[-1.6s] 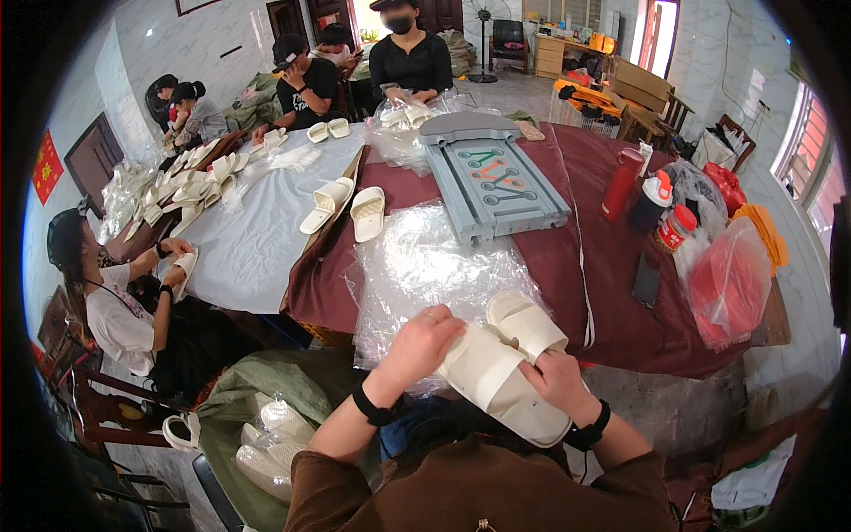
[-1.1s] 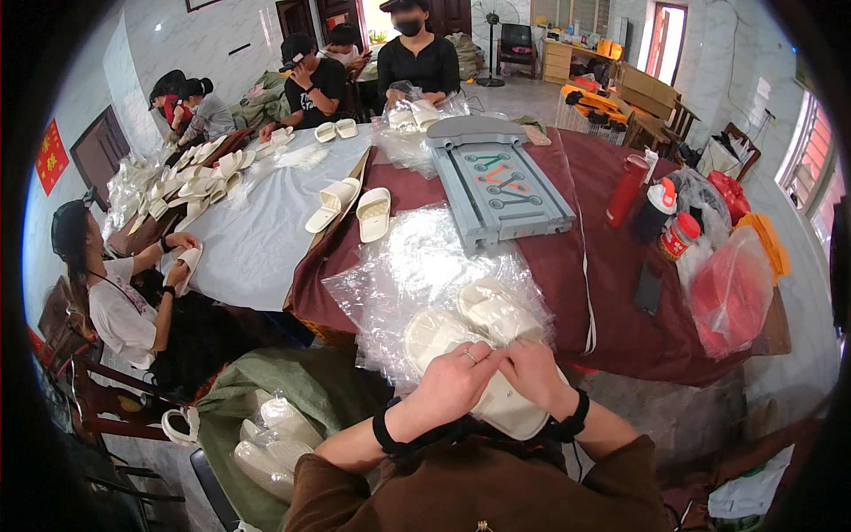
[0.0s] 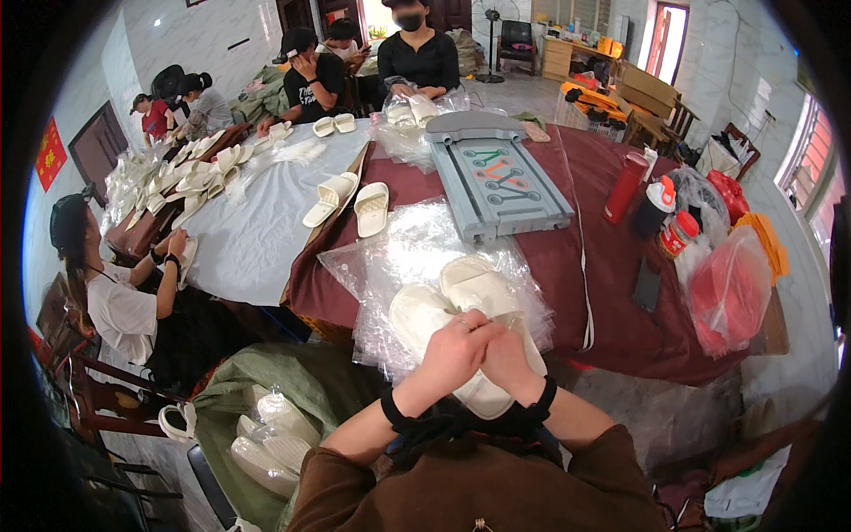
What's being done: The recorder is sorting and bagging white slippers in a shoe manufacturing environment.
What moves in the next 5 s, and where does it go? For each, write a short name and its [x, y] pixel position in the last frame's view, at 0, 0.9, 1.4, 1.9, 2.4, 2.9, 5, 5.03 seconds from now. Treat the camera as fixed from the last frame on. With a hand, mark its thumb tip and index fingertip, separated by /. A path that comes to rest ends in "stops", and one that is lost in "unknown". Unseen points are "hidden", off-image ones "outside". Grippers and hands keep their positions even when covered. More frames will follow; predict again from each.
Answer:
pair of white slippers: [465, 326] [445, 275] [448, 279] [448, 296] [452, 303] [454, 321] [272, 415] [269, 416]
clear plastic bag: [439, 293] [441, 296] [448, 298] [450, 307] [452, 308] [454, 317] [278, 420] [275, 421]
left hand: [481, 340]/[499, 325] [405, 354]/[408, 331] [399, 368]/[408, 340] [392, 365]/[394, 356] [397, 347]/[398, 350] [403, 357]/[414, 350] [303, 419]/[280, 415] [302, 419]/[279, 416]
right hand: [473, 343]/[477, 338] [447, 333]/[457, 305] [537, 336]/[523, 313] [519, 355]/[520, 346] [506, 327]/[524, 325] [505, 335]/[510, 334] [485, 335]/[496, 303] [484, 335]/[495, 303]

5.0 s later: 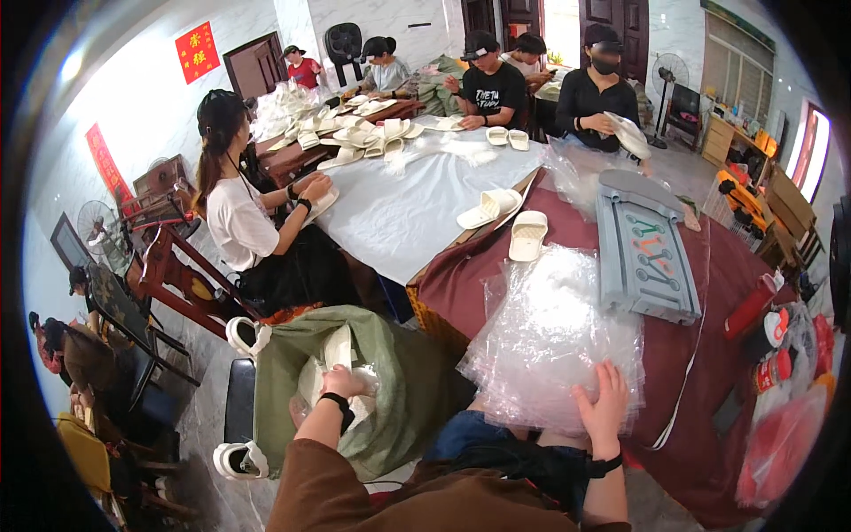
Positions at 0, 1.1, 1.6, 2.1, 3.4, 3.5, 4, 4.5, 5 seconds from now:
pair of white slippers: [511, 222] [511, 222] [512, 212] [523, 156] [584, 342] stops
maroon tablecloth: [632, 339] [632, 339] [632, 339] [632, 339] [608, 324] [609, 323] [617, 325] stops
left hand: [364, 386]/[342, 373] [513, 251]/[506, 236] [517, 236]/[501, 234] [490, 157]/[499, 163] [421, 263]/[416, 257] [421, 262]/[416, 257] [412, 291]/[416, 285] [420, 316]/[432, 311] [417, 303]/[427, 297]
right hand: [577, 390]/[600, 366] [570, 387]/[595, 366] [568, 392]/[593, 368] [573, 387]/[598, 364] [467, 337]/[460, 342] [470, 333]/[462, 338] [482, 320]/[471, 323] [482, 325]/[471, 329] [477, 316]/[469, 319]

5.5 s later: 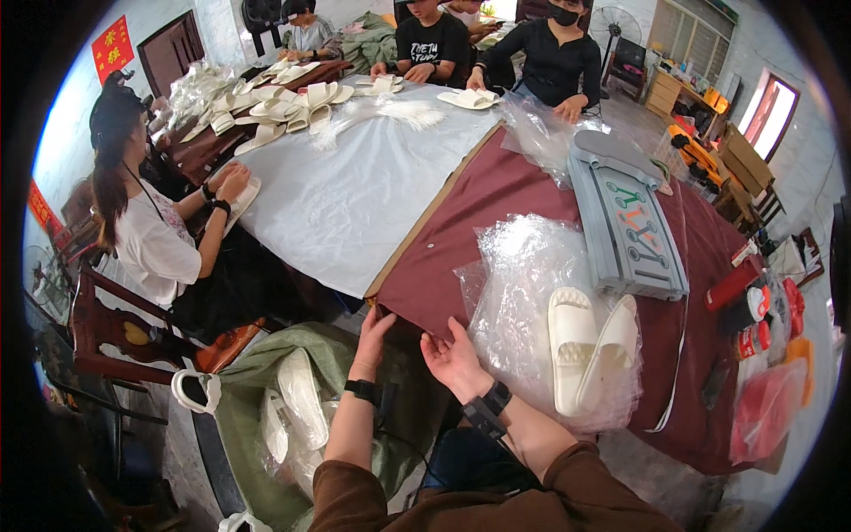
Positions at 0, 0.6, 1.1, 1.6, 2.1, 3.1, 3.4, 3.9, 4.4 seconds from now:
pair of white slippers: [590, 350] [590, 350] [590, 350] [595, 343] [540, 343] [563, 343] [560, 343] [582, 354] [654, 404]
clear plastic bag: [553, 318] [553, 318] [553, 318] [553, 318] [553, 318] [553, 318] [553, 318] [553, 318] [552, 335]
maroon tablecloth: [598, 303] [631, 309] stops
left hand: [384, 313]/[390, 299] [365, 314]/[353, 302] [455, 322]/[443, 298] [587, 403]/[576, 347] [500, 365]/[498, 338] [531, 356]/[558, 369] [528, 412]/[536, 425] [532, 380]/[536, 349] [533, 408]/[548, 380]
right hand: [449, 320]/[436, 327] [470, 392]/[444, 382] [626, 396]/[629, 376] [609, 346]/[625, 327] [575, 350]/[603, 325] [602, 336]/[612, 333] [555, 345]/[575, 331] [595, 348]/[598, 350] [669, 396]/[663, 385]

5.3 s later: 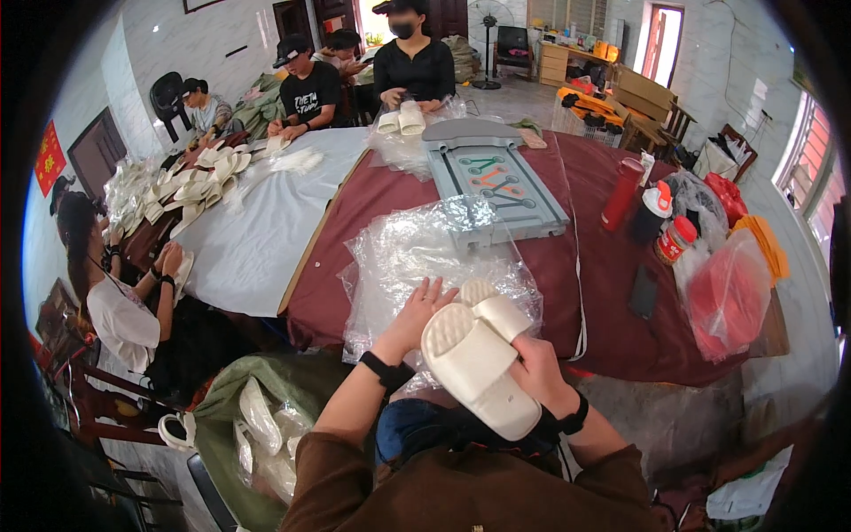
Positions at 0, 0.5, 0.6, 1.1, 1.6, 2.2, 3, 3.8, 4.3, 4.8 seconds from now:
pair of white slippers: [483, 355] [520, 355] [507, 372] [516, 373] [491, 372] [500, 362] [439, 283] [440, 292] stops
clear plastic bag: [443, 282] [440, 285] [441, 286] [444, 282] [448, 287] [459, 298] [440, 296] [453, 314] [447, 326] [449, 324]
left hand: [449, 328]/[451, 293] [452, 349]/[470, 322] [451, 343]/[469, 317] [454, 335]/[463, 305] [443, 315]/[459, 309] [478, 360]/[507, 330] [443, 389]/[475, 353] [403, 362]/[399, 348] [404, 376]/[407, 354] [399, 374]/[396, 345]
right hand: [505, 358]/[507, 348] [540, 355]/[544, 349] [529, 371]/[526, 358] [531, 375]/[539, 371] [506, 384]/[509, 369] [499, 359]/[504, 349] [436, 288]/[447, 282] [528, 319]/[528, 306] [527, 350]/[516, 343] [530, 367]/[521, 353]

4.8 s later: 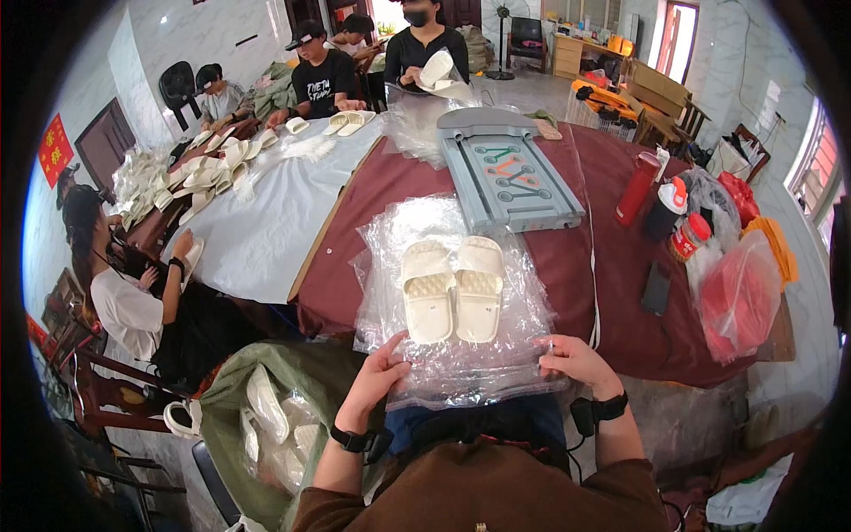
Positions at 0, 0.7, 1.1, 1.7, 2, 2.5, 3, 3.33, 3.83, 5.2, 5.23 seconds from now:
pair of white slippers: [452, 289] [451, 290] [451, 284] [460, 256] [460, 235] [463, 287] [471, 286] [464, 260] [426, 271] [281, 413] [277, 411]
clear plastic bag: [461, 315] [462, 323] [456, 304] [462, 265] [461, 249] [462, 292] [469, 290] [464, 267] [434, 272] [283, 418] [279, 416]
left hand: [408, 366]/[406, 336] [403, 365]/[406, 356] [387, 335]/[394, 329] [374, 279]/[384, 267] [371, 277]/[383, 284] [410, 323]/[395, 313] [443, 317]/[425, 298] [453, 314]/[438, 286] [447, 320]/[444, 301] [272, 424]/[255, 420] [271, 428]/[255, 422]
right hand: [541, 360]/[532, 346] [535, 335]/[529, 333] [542, 300]/[536, 299] [548, 244]/[553, 246] [540, 245]/[545, 238] [515, 314]/[523, 291] [509, 323]/[525, 283] [505, 315]/[516, 274] [493, 322]/[491, 279] [490, 325]/[493, 303] [488, 323]/[492, 302]

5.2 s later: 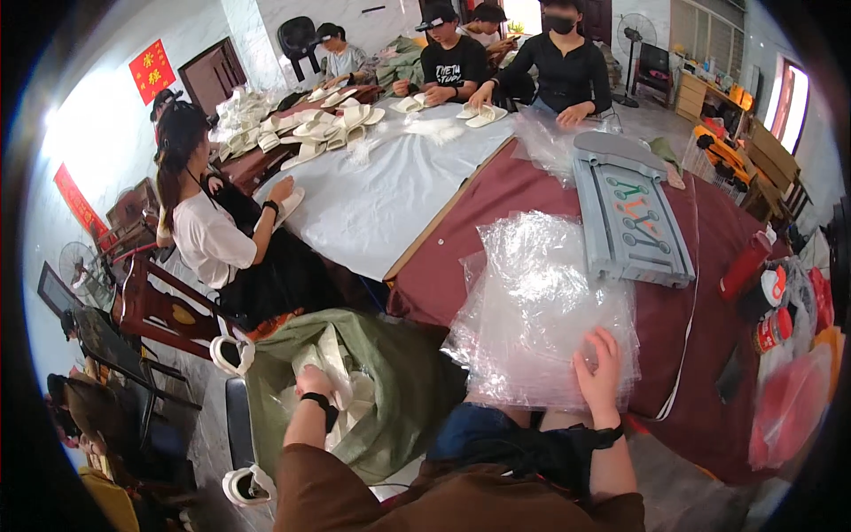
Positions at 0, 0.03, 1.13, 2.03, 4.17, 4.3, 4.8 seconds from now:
pair of white slippers: [287, 205] [287, 205] [287, 205] [287, 205] [407, 235] [419, 234] [407, 218]
left hand: [319, 381]/[302, 372] [317, 384]/[302, 373] [341, 359]/[308, 331] [391, 347]/[364, 320] [408, 227]/[390, 202] [412, 236]/[394, 209] [394, 220]/[388, 196]

